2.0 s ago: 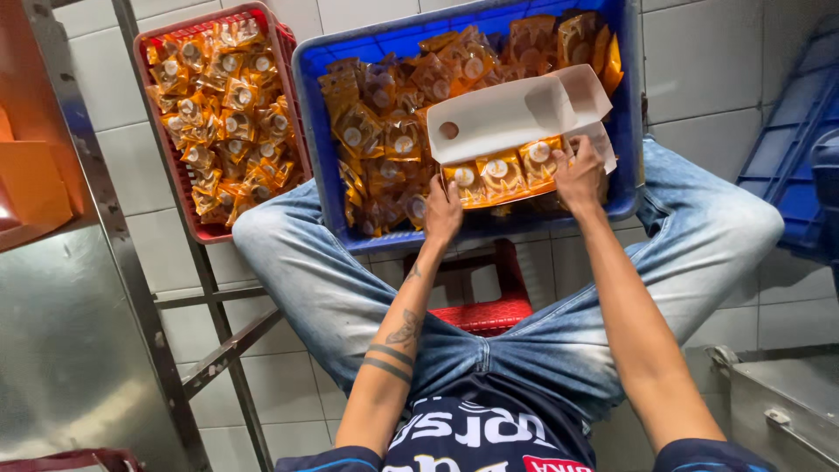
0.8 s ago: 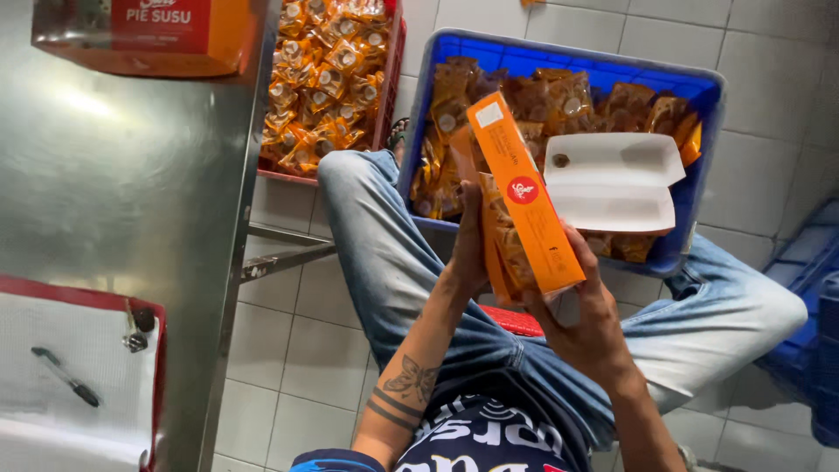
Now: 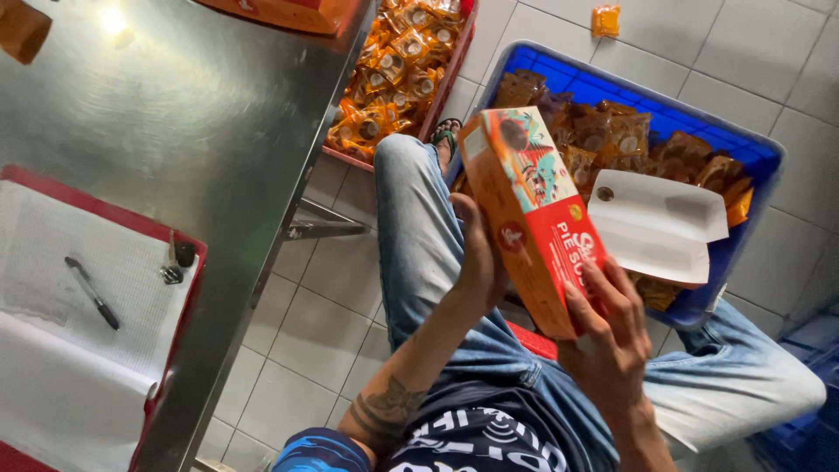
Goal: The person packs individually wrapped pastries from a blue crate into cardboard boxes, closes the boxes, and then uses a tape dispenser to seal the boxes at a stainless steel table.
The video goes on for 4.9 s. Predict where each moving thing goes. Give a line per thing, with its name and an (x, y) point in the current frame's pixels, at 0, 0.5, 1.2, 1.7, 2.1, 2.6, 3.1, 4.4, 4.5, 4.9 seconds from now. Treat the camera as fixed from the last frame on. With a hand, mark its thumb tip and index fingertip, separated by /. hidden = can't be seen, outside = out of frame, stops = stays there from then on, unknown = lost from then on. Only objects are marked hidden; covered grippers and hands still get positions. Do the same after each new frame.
orange and red Pie Susu cardboard box: (535, 220) (505, 240) outside outside hidden hidden hidden hidden hidden hidden
bunch of orange wrapped pastries: hidden hidden hidden hidden hidden hidden (572, 131) (577, 74) (583, 85) (588, 69)
left hand: (452, 203)/(521, 175) (479, 229)/(463, 212) outside outside (598, 121)/(605, 95) (584, 101)/(580, 78) (572, 110)/(559, 96) (591, 34)/(592, 77) (591, 44)/(607, 78) (596, 63)/(619, 55)
right hand: (558, 306)/(575, 292) (539, 334)/(532, 311) (558, 315)/(591, 288) (605, 249)/(613, 240) (600, 188)/(619, 183) (588, 173)/(610, 172) (577, 141)/(575, 127) (590, 75)/(600, 75) (604, 79)/(610, 86) (590, 96)/(598, 104)

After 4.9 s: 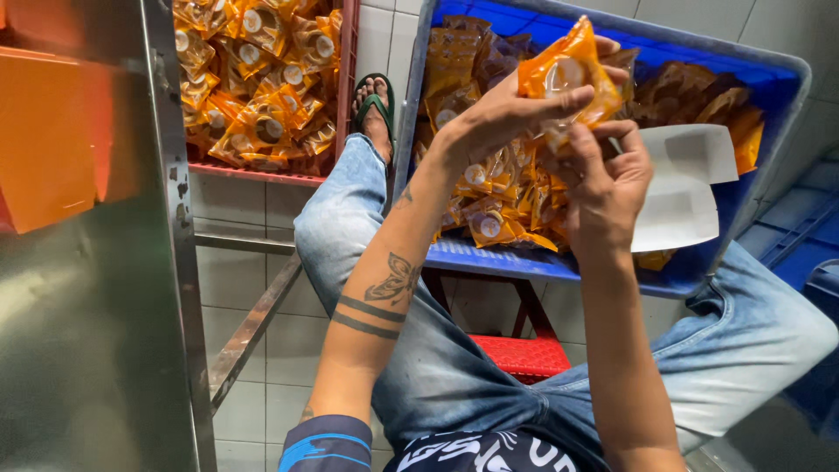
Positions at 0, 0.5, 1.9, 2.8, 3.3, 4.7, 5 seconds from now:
bunch of orange wrapped pastries: (569, 85) (492, 61) (550, 52) outside outside (731, 235) (632, 239)
left hand: (589, 97)/(616, 52) (515, 22)/(539, 19) (543, 23)/(554, 34) (672, 153)/(662, 124) (674, 129)/(658, 119) (616, 225)/(571, 208) (613, 255)/(586, 228)
right hand: (577, 128)/(589, 135) (498, 158)/(507, 139) (467, 198)/(475, 188) (677, 164)/(682, 161) (700, 158)/(687, 170) (655, 213)/(699, 204) (603, 213)/(625, 214)

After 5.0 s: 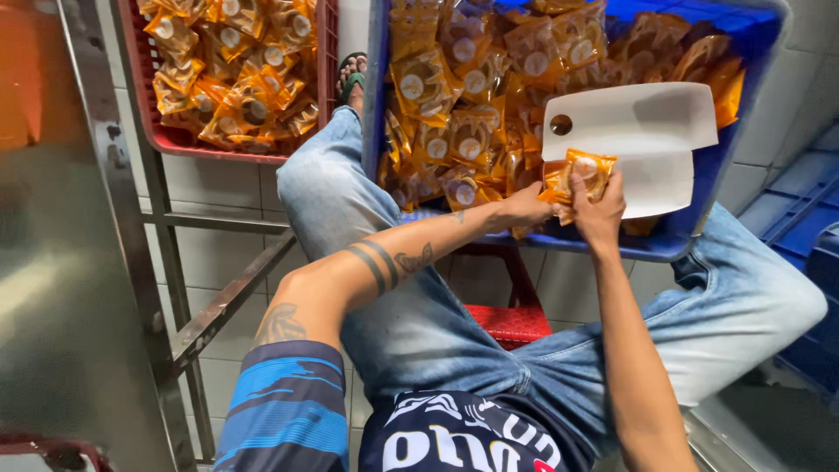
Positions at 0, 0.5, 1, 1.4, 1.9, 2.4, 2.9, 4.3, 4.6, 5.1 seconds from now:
bunch of orange wrapped pastries: hidden hidden (456, 51) (460, 43) (561, 89) (527, 70) (573, 148) (595, 256) (672, 182) (617, 180)
left hand: (587, 215)/(564, 192) (545, 186)/(548, 176) (459, 58)/(448, 39) (470, 39)/(457, 28) (572, 100)/(568, 49) (530, 65)/(566, 51) (549, 85)/(595, 131) (611, 225)/(609, 195) (616, 212)/(602, 165) (591, 228)/(604, 180)
right hand: (575, 173)/(601, 174) (593, 169)/(613, 150) (477, 131)/(504, 82) (490, 126)/(495, 112) (565, 122)/(580, 145) (619, 174)/(649, 156) (626, 149)/(645, 128) (631, 287)/(631, 212) (660, 170)/(674, 176) (622, 166)/(657, 161)

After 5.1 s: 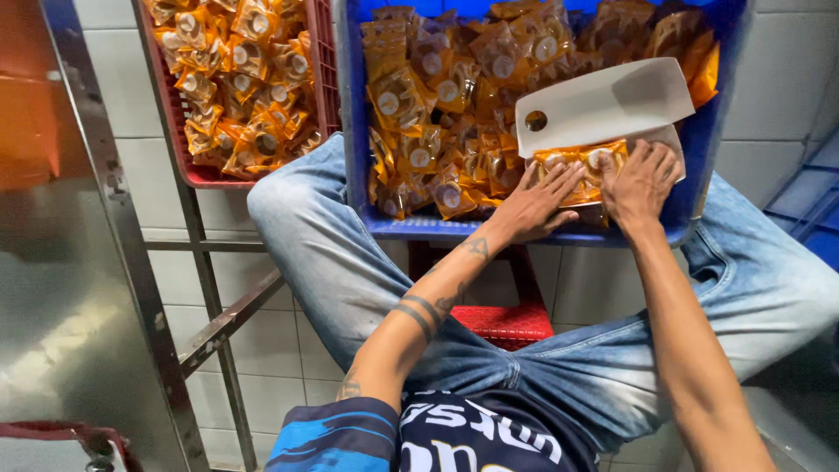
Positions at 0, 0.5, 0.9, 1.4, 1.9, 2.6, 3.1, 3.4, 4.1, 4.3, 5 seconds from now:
bunch of orange wrapped pastries: hidden hidden hidden (404, 113) (508, 244) (512, 230) (454, 259) (509, 264) (554, 283) (542, 276) (555, 296)
left hand: (581, 218)/(587, 169) (433, 157)/(407, 136) (432, 148)/(405, 127) (429, 183)/(414, 169) (448, 214)/(477, 198) (424, 228)/(422, 222) (439, 247)/(451, 263) (473, 273)/(488, 234) (512, 298)/(509, 247) (486, 282)/(490, 249) (478, 284)/(484, 270)
right hand: (604, 153)/(643, 144) (406, 106)/(430, 68) (394, 104)/(420, 92) (404, 95)/(443, 72) (512, 259)/(526, 240) (594, 221)/(593, 198) (459, 279)/(470, 263) (480, 293)/(522, 243) (532, 302)/(573, 253) (555, 295)/(577, 258) (606, 298)/(610, 278)

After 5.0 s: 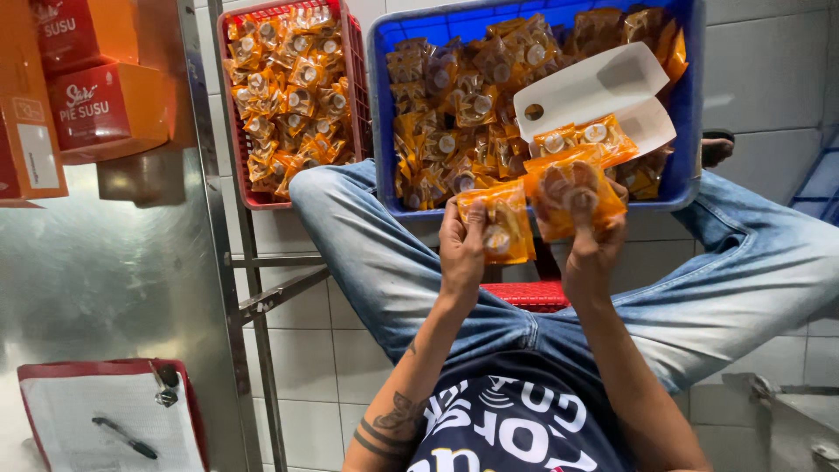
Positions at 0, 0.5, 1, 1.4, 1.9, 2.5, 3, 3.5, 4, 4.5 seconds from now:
bunch of orange wrapped pastries: (544, 206) (540, 230) (505, 262) (512, 274) (519, 267) (520, 260) (514, 271) (507, 272) (507, 252) (538, 220)
left hand: (478, 202)/(484, 196) (438, 208)/(491, 197) (501, 246)/(528, 251) (482, 233)/(529, 253) (458, 240)/(545, 233) (523, 233)/(539, 205) (518, 249)/(538, 233) (480, 227)/(530, 232) (529, 247)/(522, 206) (525, 202)/(543, 183)
right hand: (584, 196)/(589, 185) (545, 274)/(549, 236) (499, 318)/(503, 211) (510, 317)/(500, 224) (506, 309)/(511, 227) (490, 311)/(508, 209) (486, 331)/(493, 217) (495, 312)/(489, 224) (494, 342)/(517, 187) (564, 189)/(534, 215)

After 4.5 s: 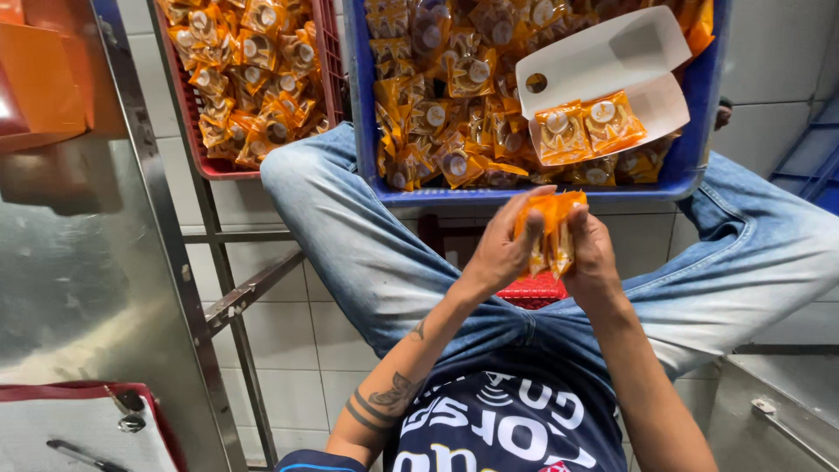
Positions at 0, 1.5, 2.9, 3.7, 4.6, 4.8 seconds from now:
cardboard pastry box with white interior: (604, 84) (590, 90) (314, 250) (300, 264) (294, 258) (294, 256)
bunch of orange wrapped pastries: (561, 132) (553, 135) (299, 306) (309, 323) (302, 315) (302, 314)
bunch of orange wrapped pastries: (611, 122) (601, 119) (349, 285) (339, 288) (331, 288) (329, 291)
bunch of orange wrapped pastries: (551, 229) (638, 110) (409, 251) (380, 237) (372, 245) (368, 249)
left hand: (540, 213)/(556, 184) (563, 141)/(525, 132) (249, 287)/(281, 323) (255, 318)/(298, 313) (251, 310)/(289, 303) (246, 304)/(286, 299)
right hand: (583, 198)/(545, 223) (624, 91)/(654, 94) (399, 244)/(421, 219) (365, 239)/(390, 197) (395, 236)/(397, 228) (387, 235)/(394, 224)

